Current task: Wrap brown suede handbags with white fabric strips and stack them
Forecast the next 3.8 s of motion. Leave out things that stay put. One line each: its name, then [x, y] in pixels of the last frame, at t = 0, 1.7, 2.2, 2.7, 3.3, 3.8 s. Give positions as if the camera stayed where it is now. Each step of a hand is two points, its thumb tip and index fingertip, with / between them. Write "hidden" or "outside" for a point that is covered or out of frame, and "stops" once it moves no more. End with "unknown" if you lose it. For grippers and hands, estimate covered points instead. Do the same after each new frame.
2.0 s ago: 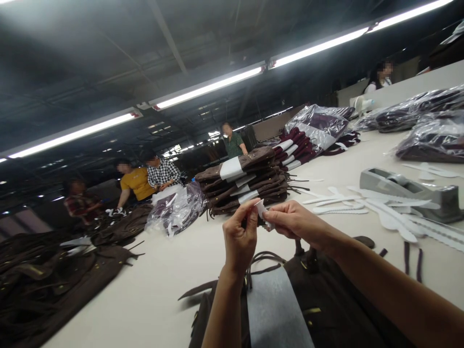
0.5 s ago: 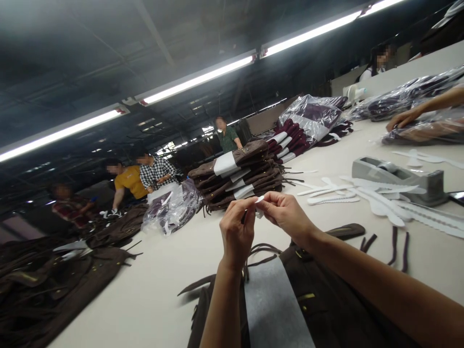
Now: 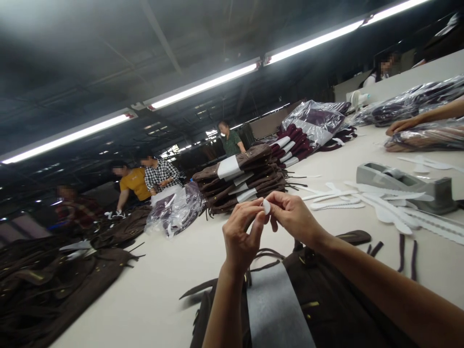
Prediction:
brown suede handbag with white band: [281, 309] [258, 317] [243, 330] [275, 321] [277, 314] [283, 316]
small white fabric strip: [266, 207] [243, 220] [240, 235] [244, 217] [242, 207] [238, 207]
left hand: [261, 216]/[265, 211] [227, 211]/[230, 213] [227, 226]/[231, 227] [227, 201]/[232, 206] [244, 208]/[247, 215] [239, 205]/[241, 211]
right hand: [261, 203]/[263, 212] [251, 232]/[262, 240] [248, 250]/[243, 245] [252, 238]/[246, 227] [250, 226]/[245, 222] [253, 228]/[246, 220]

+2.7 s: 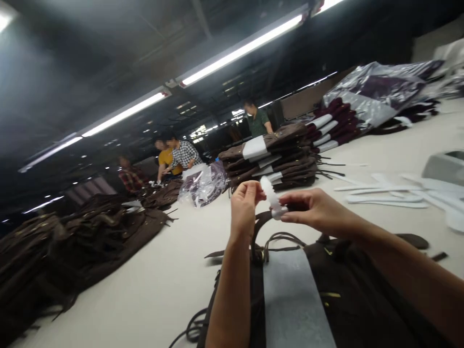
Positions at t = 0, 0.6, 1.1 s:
small white fabric strip: [272, 198] [270, 188] [265, 187]
left hand: [255, 180]/[259, 186] [272, 188]/[274, 196] [266, 185]/[268, 192]
right hand: [279, 220]/[272, 209] [278, 208]/[272, 203] [279, 211]/[272, 202]

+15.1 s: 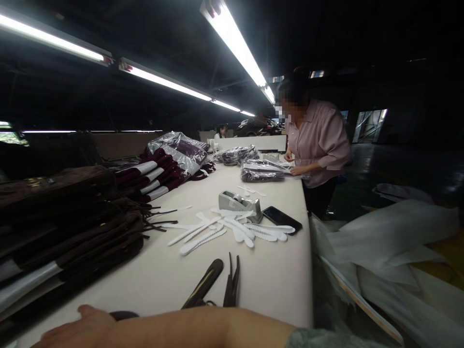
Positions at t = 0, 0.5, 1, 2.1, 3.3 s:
brown suede handbag with white band: [196, 324] [196, 324] outside hidden hidden

